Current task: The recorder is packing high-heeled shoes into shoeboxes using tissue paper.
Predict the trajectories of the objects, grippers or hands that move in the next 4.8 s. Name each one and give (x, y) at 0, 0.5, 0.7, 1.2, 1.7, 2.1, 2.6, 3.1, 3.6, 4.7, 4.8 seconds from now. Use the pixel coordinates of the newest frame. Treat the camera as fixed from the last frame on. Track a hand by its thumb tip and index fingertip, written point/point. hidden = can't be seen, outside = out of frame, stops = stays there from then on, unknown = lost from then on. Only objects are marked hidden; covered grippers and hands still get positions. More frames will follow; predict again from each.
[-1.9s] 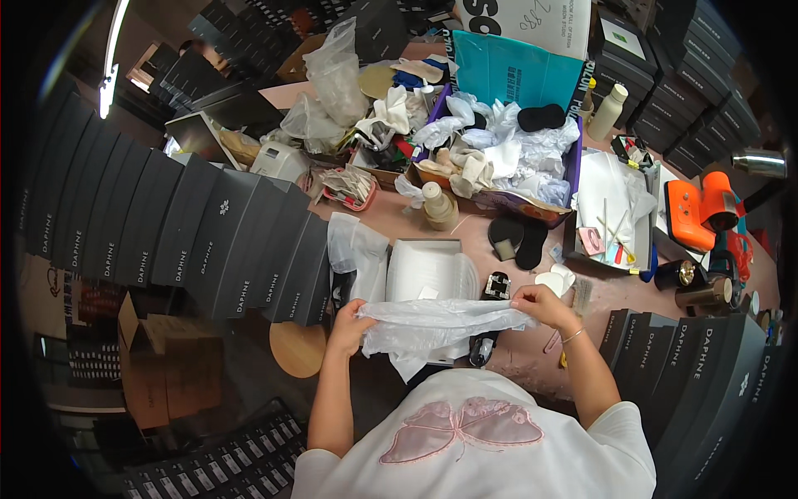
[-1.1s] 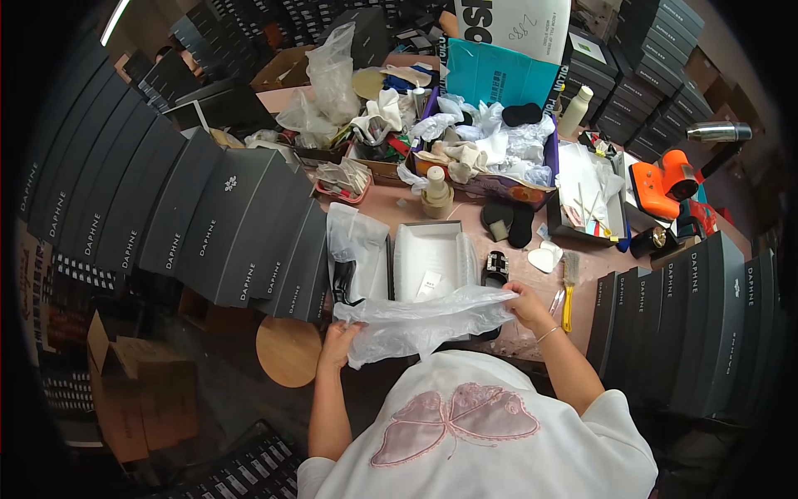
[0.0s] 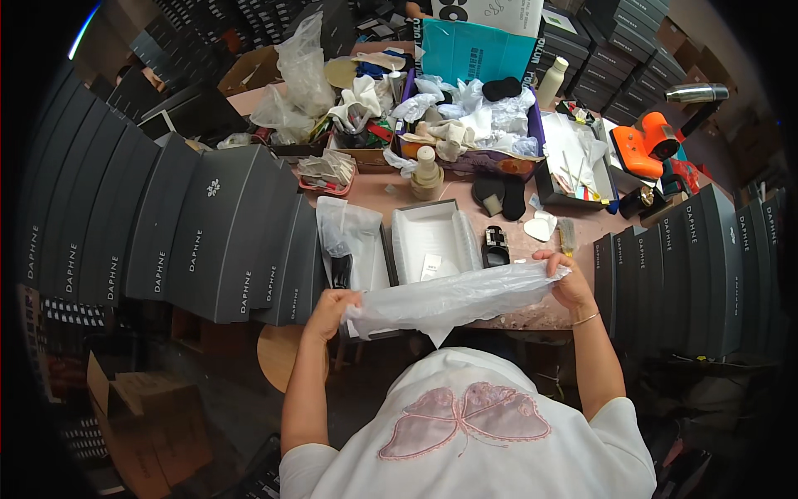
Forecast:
translucent white tissue paper sheet: (451, 299) (456, 299) (455, 302) (469, 289) (564, 265) (569, 257) (555, 218) (441, 277) (486, 272) (456, 286) (453, 289)
black high-heeled shoe: (496, 251) (496, 251) (496, 251) (496, 251) (499, 265) (484, 267) (503, 286) (510, 351) (509, 346) (476, 323) (474, 322)
left hand: (355, 300)/(360, 304) (381, 312)/(399, 281) (385, 313)/(412, 279) (390, 293)/(422, 262) (505, 297)/(493, 273) (494, 280)/(480, 282) (493, 323)/(491, 294) (486, 294)/(491, 292) (479, 292)/(478, 278) (475, 313)/(475, 288) (472, 313)/(471, 287)
right hand: (544, 267)/(553, 273) (511, 282)/(503, 265) (461, 294)/(456, 282) (483, 282)/(479, 241) (575, 289)/(569, 283) (581, 284)/(578, 271) (566, 244)/(562, 225) (499, 297)/(485, 276) (528, 298)/(513, 290) (529, 299)/(520, 291) (530, 293)/(523, 291)

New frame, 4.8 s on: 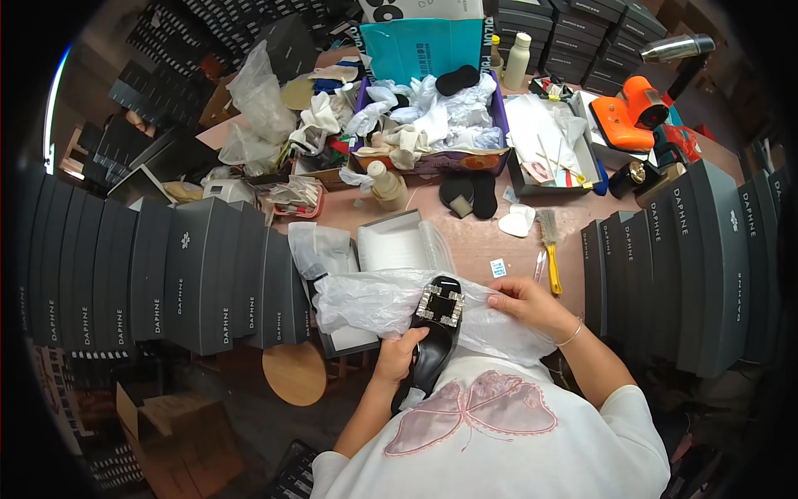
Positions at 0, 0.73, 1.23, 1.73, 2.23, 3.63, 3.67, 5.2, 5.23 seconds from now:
translucent white tissue paper sheet: (405, 307) (431, 342) (432, 322) (439, 320) (427, 282) (404, 276) (405, 278) (469, 267) (469, 267)
black high-heeled shoe: (433, 337) (441, 294) (444, 306) (437, 314) (408, 302) (420, 320) (421, 322) (488, 287) (488, 287)
black high-heeled shoe with tissue-wrapped toe: (312, 282) (312, 282) (312, 282) (312, 282) (312, 282) (312, 282) (312, 282) (326, 292) (330, 290)
left hand: (427, 329)/(427, 301) (427, 334)/(422, 302) (430, 335)/(424, 299) (416, 338)/(409, 297) (399, 303)/(383, 266) (406, 293)/(393, 264) (406, 292)/(393, 263) (332, 318)/(328, 314) (335, 314)/(336, 313)
right hand: (488, 304)/(483, 301) (453, 338)/(434, 332) (444, 371)/(438, 355) (473, 291)/(480, 292) (435, 246)/(437, 254) (417, 301)/(409, 261) (417, 300)/(411, 261) (503, 307)/(510, 274) (498, 320)/(504, 282)

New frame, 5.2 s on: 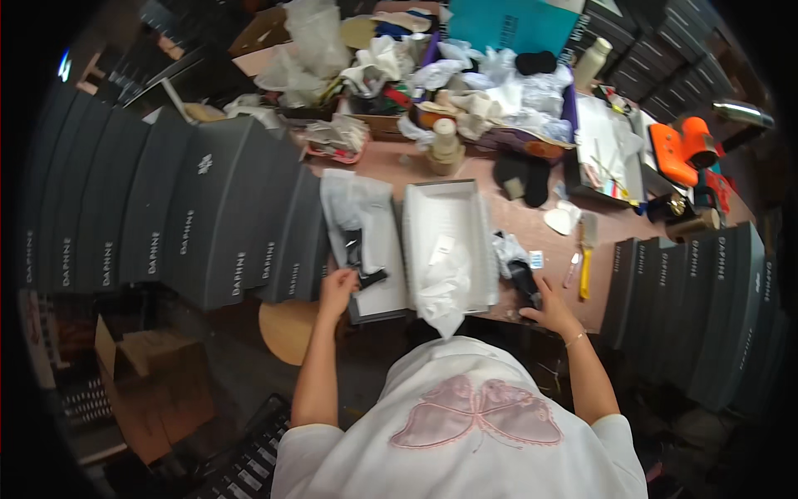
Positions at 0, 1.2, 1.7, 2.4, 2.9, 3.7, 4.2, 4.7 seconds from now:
translucent white tissue paper sheet: (506, 252) (480, 223) (471, 239) (524, 225) (525, 243) stops
black high-heeled shoe: (521, 277) (480, 277) (478, 288) (528, 259) (529, 271) stops
black high-heeled shoe with tissue-wrapped toe: (353, 247) (433, 270) (439, 271) (436, 260) (432, 246) (444, 273) (434, 298) (431, 267)
left hand: (354, 274)/(354, 273) (414, 290)/(440, 304) (421, 281)/(447, 291) (408, 286)/(463, 269) (409, 275)/(453, 258) (421, 298)/(448, 318) (399, 311)/(418, 276) (435, 294)/(437, 270)
right hand: (524, 312)/(536, 275) (501, 302)/(483, 281) (498, 289)/(474, 288) (519, 296)/(532, 273) (458, 321)/(474, 282) (477, 272)/(473, 272) (458, 254)/(457, 223) (508, 149)/(508, 147)

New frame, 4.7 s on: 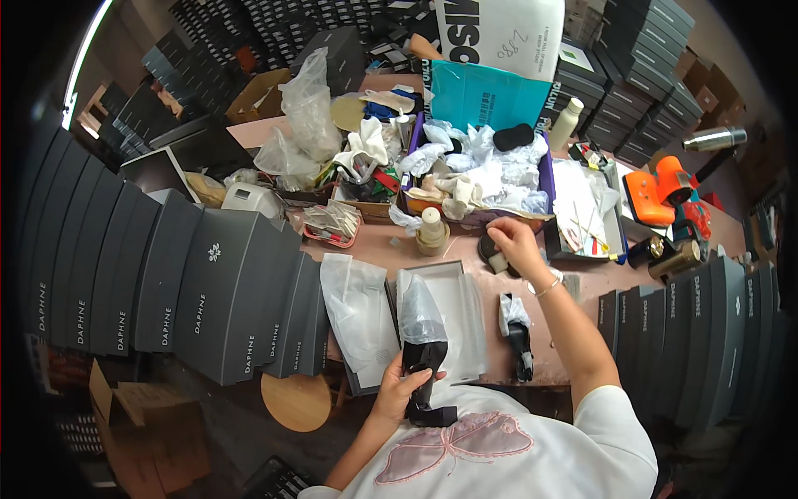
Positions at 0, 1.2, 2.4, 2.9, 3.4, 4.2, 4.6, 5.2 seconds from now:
black high-heeled shoe with tissue-wrapped toe: (424, 349) (420, 325) (419, 318) (421, 327) (421, 339) stops
off-white wiping cloth: (461, 195) (442, 341) (437, 227) (494, 245) (457, 244) (441, 354) (434, 346) (434, 350)
small translucent bottle with cream cap: (431, 231) (431, 231) (427, 231) (468, 219) (429, 230) stops
left hand: (429, 372)/(429, 351) (434, 341)/(423, 321) (431, 338)/(423, 316) (433, 346)/(422, 320) (431, 362)/(428, 339) (436, 374)/(434, 357) stops
right hand: (489, 233)/(488, 230) (444, 323)/(447, 314) (435, 232)/(432, 217) (506, 217)/(516, 213) (444, 237)/(441, 228) (446, 360)/(438, 345) (440, 353)/(435, 339) (438, 358)/(435, 345)

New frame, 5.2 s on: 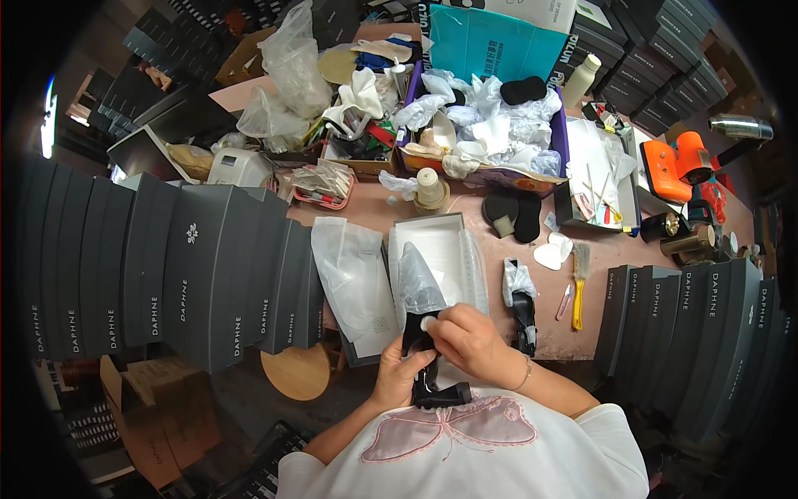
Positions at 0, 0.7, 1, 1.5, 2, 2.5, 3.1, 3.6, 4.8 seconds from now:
black high-heeled shoe with tissue-wrapped toe: (421, 321) (423, 320) (423, 323) (422, 323) (424, 322) (419, 317) (436, 282) (419, 335) (470, 320)
white shoe dust bag: (352, 274) (352, 274) (352, 274) (352, 274) (352, 274) (352, 274) (352, 274) (352, 274) (365, 220)
off-white wiping cloth: (431, 327) (450, 355) (449, 356) (449, 357) (436, 338) (439, 308) (494, 254) stops
left hand: (432, 351)/(433, 333) (431, 351)/(430, 323) (432, 352)/(429, 324) (433, 353)/(428, 324) (434, 351)/(430, 324) (435, 345)/(429, 318) (376, 331)/(363, 292) (394, 330)/(400, 294) (368, 266)/(369, 256)
right hand: (435, 339)/(431, 327) (459, 349)/(460, 340) (458, 349)/(459, 343) (458, 352)/(458, 345) (441, 350)/(436, 336) (451, 316)/(440, 300) (450, 289)/(424, 297) (429, 333)/(404, 355) (513, 346)/(476, 350)

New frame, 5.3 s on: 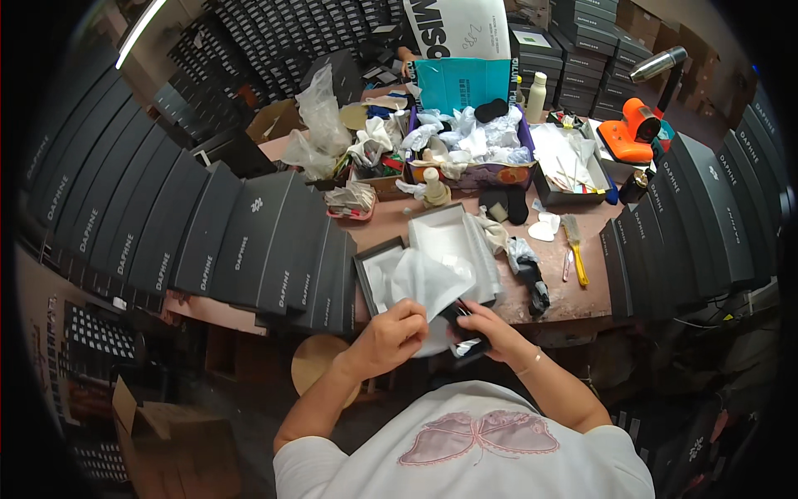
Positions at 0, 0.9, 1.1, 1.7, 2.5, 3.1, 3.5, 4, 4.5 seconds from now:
black high-heeled shoe with tissue-wrapped toe: (459, 327) (571, 388) (557, 366) (584, 372) (548, 282) hidden hidden hidden hidden
white shoe dust bag: (424, 287) (579, 377) (559, 356) (587, 366) (546, 271) (449, 258) stops
white shoe dust bag: (453, 256) (453, 256) (453, 256) (453, 256) (399, 226) (399, 334) (445, 364) (424, 408) (442, 340)
left hand: (417, 340)/(420, 334) (544, 398)/(539, 381) (540, 384)/(539, 370) (569, 409)/(564, 383) (368, 238)/(360, 216) (378, 320)/(365, 300) (423, 340)/(416, 332) (379, 410)/(379, 404) (417, 411)/(381, 348)
right hand: (461, 321)/(449, 313) (563, 395)/(561, 382) (544, 382)/(550, 357) (595, 370)/(581, 359) (552, 299)/(549, 280) (453, 280)/(459, 260) (444, 335)/(446, 332) (414, 379)/(419, 385) (477, 291)/(464, 292)

